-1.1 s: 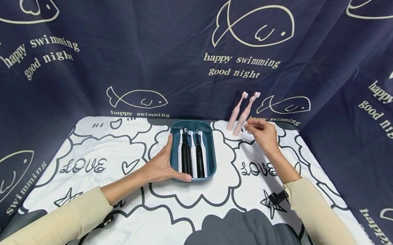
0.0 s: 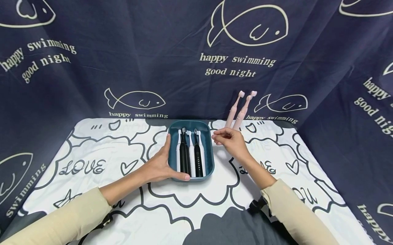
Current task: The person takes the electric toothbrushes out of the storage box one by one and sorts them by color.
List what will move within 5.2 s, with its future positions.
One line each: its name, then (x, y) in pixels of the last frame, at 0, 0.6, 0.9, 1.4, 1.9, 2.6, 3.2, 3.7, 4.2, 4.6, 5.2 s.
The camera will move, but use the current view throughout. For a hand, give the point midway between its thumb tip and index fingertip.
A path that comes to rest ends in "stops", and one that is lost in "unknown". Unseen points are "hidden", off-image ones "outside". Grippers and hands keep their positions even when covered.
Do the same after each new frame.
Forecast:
black electric toothbrush: (198, 155) (198, 155) (198, 155) (198, 155) (198, 163) (197, 157) (197, 151) (201, 146) (208, 135) (216, 128) (232, 120)
right hand: (218, 135) (205, 136) (199, 138) (199, 146) (198, 152) (199, 150) (199, 142) (205, 137) (215, 128) (223, 123) (237, 119)

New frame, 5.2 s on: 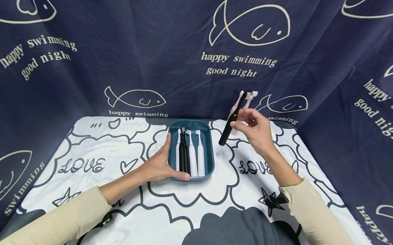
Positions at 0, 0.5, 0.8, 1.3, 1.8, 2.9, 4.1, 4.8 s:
black electric toothbrush: (233, 120) (248, 119) (258, 116) (263, 112) stops
right hand: (238, 119) (255, 119) (264, 115) (270, 110) (268, 109) (265, 109) (267, 116) (261, 126)

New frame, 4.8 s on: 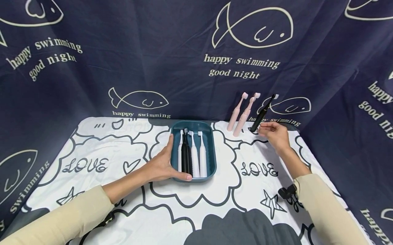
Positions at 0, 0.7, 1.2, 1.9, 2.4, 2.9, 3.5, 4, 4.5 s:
right hand: (264, 127) (240, 133) (225, 134) (209, 138) (202, 142) (192, 150) (190, 154) (185, 155) (184, 154)

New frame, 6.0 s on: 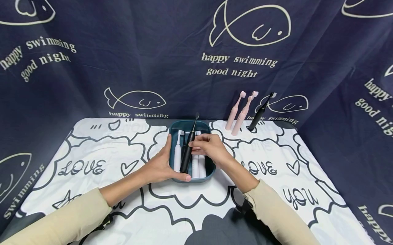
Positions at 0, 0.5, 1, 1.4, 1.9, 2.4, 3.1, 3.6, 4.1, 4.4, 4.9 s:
black electric toothbrush: (189, 146) (202, 140) (214, 136) (221, 134) (236, 127) (254, 122) (272, 113) (274, 112) (271, 113) (269, 113) (268, 114)
right hand: (194, 143) (208, 138) (220, 135) (227, 133) (241, 127) (260, 121) (276, 115) (278, 114) (275, 115) (273, 115) (272, 115)

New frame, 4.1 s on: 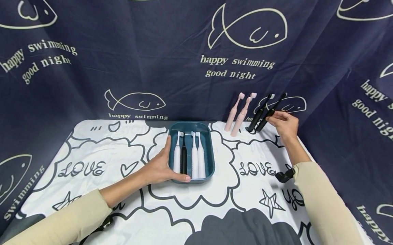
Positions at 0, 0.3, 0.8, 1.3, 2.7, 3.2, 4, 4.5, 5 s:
right hand: (274, 116) (271, 116) (271, 117) (270, 118) (253, 136) (242, 135) (230, 136) (223, 135) (215, 134)

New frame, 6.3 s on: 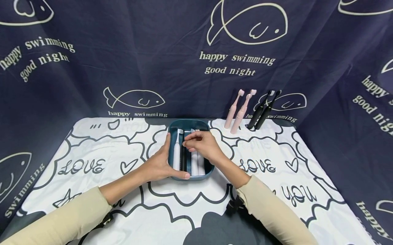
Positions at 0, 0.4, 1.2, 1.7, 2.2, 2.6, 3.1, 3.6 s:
black electric toothbrush: (183, 154) (183, 154) (183, 154) (185, 153) (185, 151) (186, 148) (190, 146) (197, 143)
right hand: (187, 142) (186, 146) (188, 153) (190, 149) (189, 148) (188, 145) (194, 142) (204, 136)

